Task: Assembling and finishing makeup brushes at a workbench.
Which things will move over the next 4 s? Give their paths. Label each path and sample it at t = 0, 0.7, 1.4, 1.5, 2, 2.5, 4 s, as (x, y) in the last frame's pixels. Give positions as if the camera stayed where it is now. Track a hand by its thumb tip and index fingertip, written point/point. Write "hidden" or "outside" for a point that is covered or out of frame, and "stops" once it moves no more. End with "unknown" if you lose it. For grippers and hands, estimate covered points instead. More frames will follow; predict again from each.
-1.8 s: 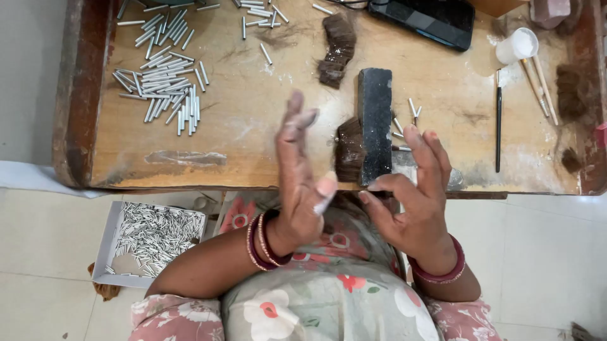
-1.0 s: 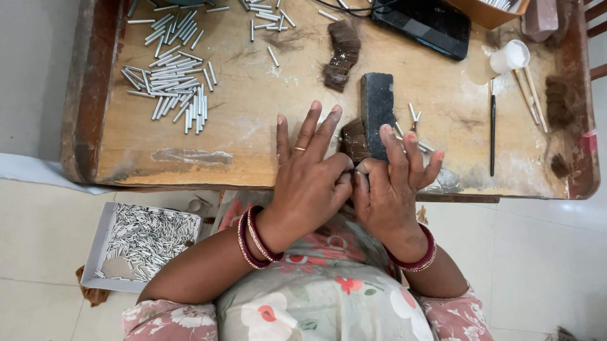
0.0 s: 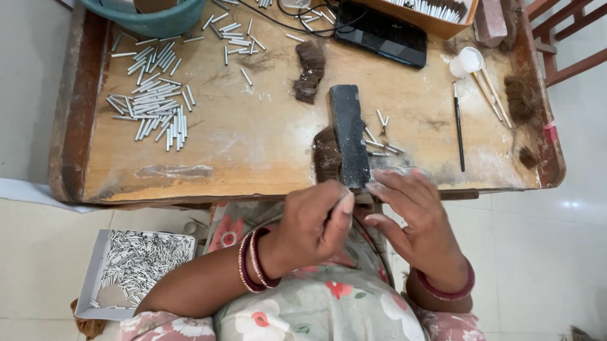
silver metal ferrule: hidden hidden hidden hidden (383, 194) (379, 201) (386, 165)
left hand: (349, 201)/(346, 205) (320, 165)/(320, 157) (286, 125)/(298, 105) (339, 175)/(361, 160) (367, 185)/(371, 184) (366, 197)/(370, 191) (343, 205)/(325, 138)
right hand: (373, 210)/(377, 191) (383, 205)/(386, 197) (397, 199)/(399, 190) (394, 203)/(393, 192) (396, 203)/(401, 194) (373, 215)/(401, 196) (384, 171)/(394, 153)

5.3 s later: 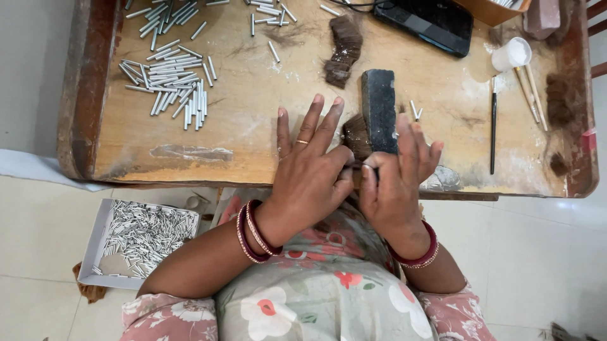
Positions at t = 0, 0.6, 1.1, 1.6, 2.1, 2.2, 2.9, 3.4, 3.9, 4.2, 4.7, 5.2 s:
silver metal ferrule: hidden hidden hidden hidden hidden hidden (408, 187) (412, 197) (408, 198) (406, 201) hidden hidden
left hand: (345, 174)/(341, 166) (392, 194)/(385, 194) (384, 197)/(379, 197) (380, 196)/(370, 193) (202, 27)/(207, 24) (207, 36)/(204, 21) (392, 180)/(396, 179) (398, 190)/(402, 189) (393, 195)/(394, 194) (397, 198)/(401, 198) (362, 167)/(356, 122) (393, 196)/(370, 131)
right hand: (370, 165)/(375, 164) (389, 195)/(398, 182) (386, 214)/(405, 174) (407, 200)/(406, 195) (446, 203)/(449, 191) (443, 203)/(445, 189) (427, 202)/(425, 189) (421, 201)/(436, 205) (412, 201)/(426, 200) (405, 201)/(418, 198) (418, 163)/(431, 152) (382, 192)/(394, 170)

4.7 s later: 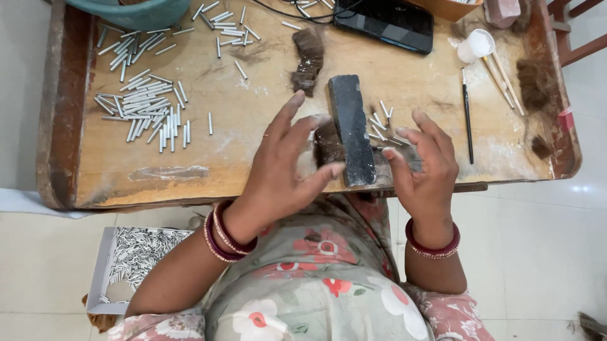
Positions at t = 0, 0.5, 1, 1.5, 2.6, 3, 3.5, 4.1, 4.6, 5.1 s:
left hand: (330, 157)/(318, 113) (360, 183)/(333, 120) (312, 179)/(317, 112) (313, 162)/(297, 112) (354, 183)/(349, 183) (338, 182)/(334, 186) (355, 194)/(345, 197) (206, 107)/(201, 93) (193, 102)/(193, 87) (366, 171)/(368, 169)
right hand: (388, 148)/(401, 135) (356, 180)/(366, 157) (413, 178)/(377, 118) (333, 159)/(336, 157) (362, 179)/(366, 175) (358, 194)/(364, 168) (365, 193)/(373, 189) (409, 196)/(413, 183) (403, 195)/(407, 182) (403, 191)/(400, 179)

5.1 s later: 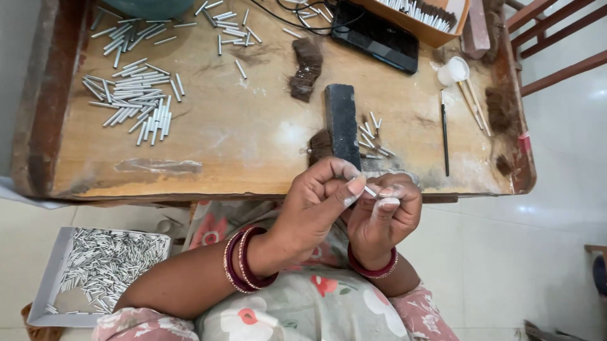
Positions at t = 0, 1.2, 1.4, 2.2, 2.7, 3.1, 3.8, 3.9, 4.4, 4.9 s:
silver metal ferrule: (370, 191) (365, 204) (363, 205) (363, 142) hidden hidden hidden hidden hidden hidden
left hand: (356, 184)/(358, 182) (353, 203)/(356, 198) (349, 203)/(355, 200) (317, 160)/(310, 120) (344, 184)/(327, 123) (314, 184)/(310, 152) (330, 191)/(323, 165) (349, 199)/(338, 198) (353, 199)/(342, 207) (171, 40)/(176, 49)
right hand: (390, 204)/(386, 193) (363, 201)/(375, 200) (364, 201)/(373, 200) (370, 152)/(375, 150) (346, 185)/(357, 170) (325, 175)/(329, 175) (362, 196)/(371, 188) (356, 202)/(366, 195) (350, 197)/(364, 197) (397, 201)/(398, 195)

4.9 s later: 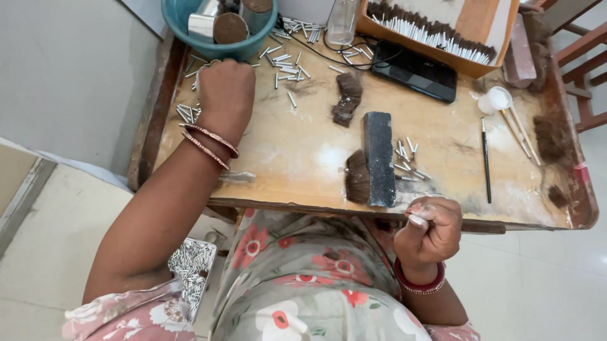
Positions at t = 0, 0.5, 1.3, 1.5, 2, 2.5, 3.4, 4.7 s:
silver metal ferrule: hidden hidden (408, 208) (405, 208) (404, 218) (395, 199) hidden hidden
left hand: (238, 79)/(241, 86) (327, 161)/(352, 145) (394, 201)/(399, 199) (395, 204)/(398, 203) (390, 213)/(392, 210) (379, 204)/(379, 193) (331, 163)/(311, 132) (383, 199)/(377, 205)
right hand: (420, 213)/(423, 209) (410, 210)/(415, 205) (422, 213)/(434, 214) (398, 227)/(419, 210) (409, 213)/(417, 213) (408, 194)/(412, 191) (359, 189)/(361, 185) (381, 212)/(389, 196)

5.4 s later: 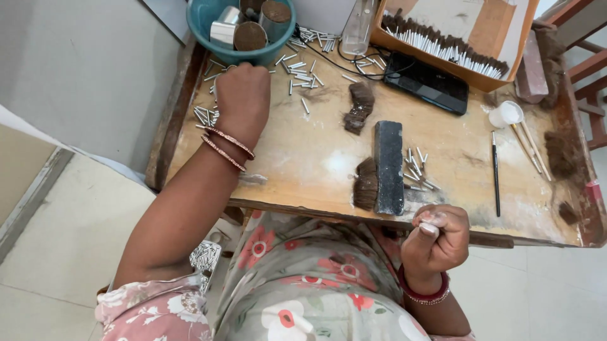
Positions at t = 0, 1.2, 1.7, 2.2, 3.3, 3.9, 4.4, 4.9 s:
silver metal ferrule: hidden (409, 206) (412, 220) (409, 227) (401, 233) hidden hidden hidden
left hand: (254, 82)/(257, 87) (395, 201)/(398, 201) (397, 211)/(402, 211) (393, 221)/(400, 219) (389, 228)/(390, 225) (387, 209)/(366, 148) (354, 208)/(356, 181) (356, 207)/(353, 193)
right hand: (430, 225)/(431, 218) (426, 221)/(423, 214) (418, 229)/(431, 226) (414, 229)/(428, 232) (394, 232)/(408, 229) (387, 212)/(394, 202) (369, 204)/(375, 204) (397, 207)/(403, 204)

